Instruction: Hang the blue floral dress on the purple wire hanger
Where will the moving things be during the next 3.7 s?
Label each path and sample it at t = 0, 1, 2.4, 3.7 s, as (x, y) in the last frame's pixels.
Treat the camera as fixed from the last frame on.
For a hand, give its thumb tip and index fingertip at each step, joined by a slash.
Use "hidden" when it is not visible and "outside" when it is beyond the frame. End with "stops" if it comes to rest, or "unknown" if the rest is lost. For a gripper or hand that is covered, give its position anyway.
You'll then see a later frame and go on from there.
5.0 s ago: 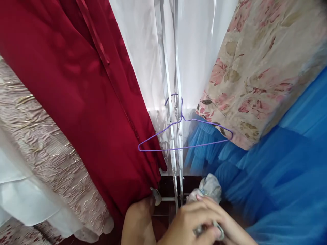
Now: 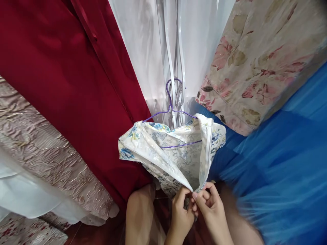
blue floral dress: (171, 160) (170, 159) (191, 182) (177, 161)
left hand: (192, 197)/(194, 200) (184, 198)/(186, 204) (163, 156)/(165, 164) (129, 136)/(135, 137)
right hand: (195, 193)/(202, 191) (177, 121)/(188, 124) (189, 175)/(187, 172) (197, 124)/(191, 121)

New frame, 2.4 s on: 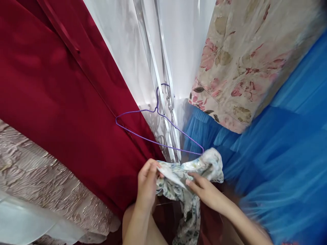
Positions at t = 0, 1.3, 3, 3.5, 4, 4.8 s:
blue floral dress: (190, 187) (174, 167) (176, 180) (177, 179) (168, 175) (180, 163)
purple wire hanger: (158, 126) (158, 126) hidden hidden (175, 123) (175, 123)
left hand: (159, 164)/(162, 171) (124, 146)/(130, 146) unknown
right hand: (188, 179)/(186, 176) (189, 128)/(183, 125) (274, 211)/(230, 179) (218, 206)/(204, 206) (188, 195)/(189, 202) (187, 181)/(187, 190)

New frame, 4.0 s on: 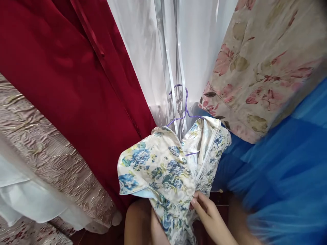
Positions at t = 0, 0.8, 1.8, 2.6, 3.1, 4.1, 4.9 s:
blue floral dress: (173, 177) (186, 167) (189, 173) (194, 166) (209, 161) (222, 203) (181, 170)
left hand: (160, 194)/(166, 188) (193, 205)/(195, 206) (180, 123)/(183, 129) (132, 139)/(132, 141) (208, 178)/(212, 181) (202, 208)/(207, 201) (140, 147)/(145, 150)
right hand: (192, 200)/(192, 208) (192, 186)/(191, 195) (194, 149)/(194, 158) (198, 173)/(197, 183) (208, 161)/(198, 157) (221, 185)/(220, 181) (208, 139)/(206, 134)

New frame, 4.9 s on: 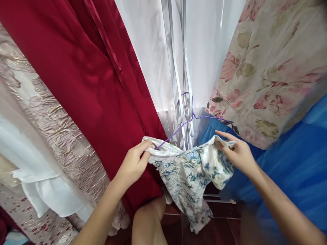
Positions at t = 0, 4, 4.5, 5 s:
blue floral dress: (189, 174) hidden (181, 180) (179, 179)

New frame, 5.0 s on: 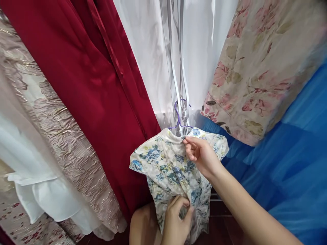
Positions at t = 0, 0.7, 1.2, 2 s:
blue floral dress: (178, 176) (180, 167) (187, 183) (238, 193)
left hand: (188, 207)/(189, 211) (159, 127)/(158, 129) (149, 162)/(151, 163) (202, 202)/(204, 204)
right hand: (186, 136)/(185, 142) (185, 155)/(192, 164) (194, 197)/(200, 206) (240, 158)/(245, 164)

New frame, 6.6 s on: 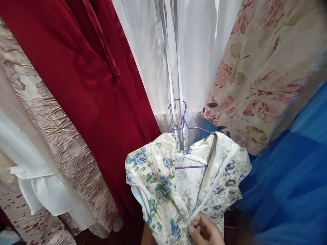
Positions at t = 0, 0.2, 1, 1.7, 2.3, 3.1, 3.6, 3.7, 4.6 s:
blue floral dress: hidden (181, 190) (189, 187) (190, 194) (180, 182) (189, 186) (195, 190) (198, 194) (204, 241)

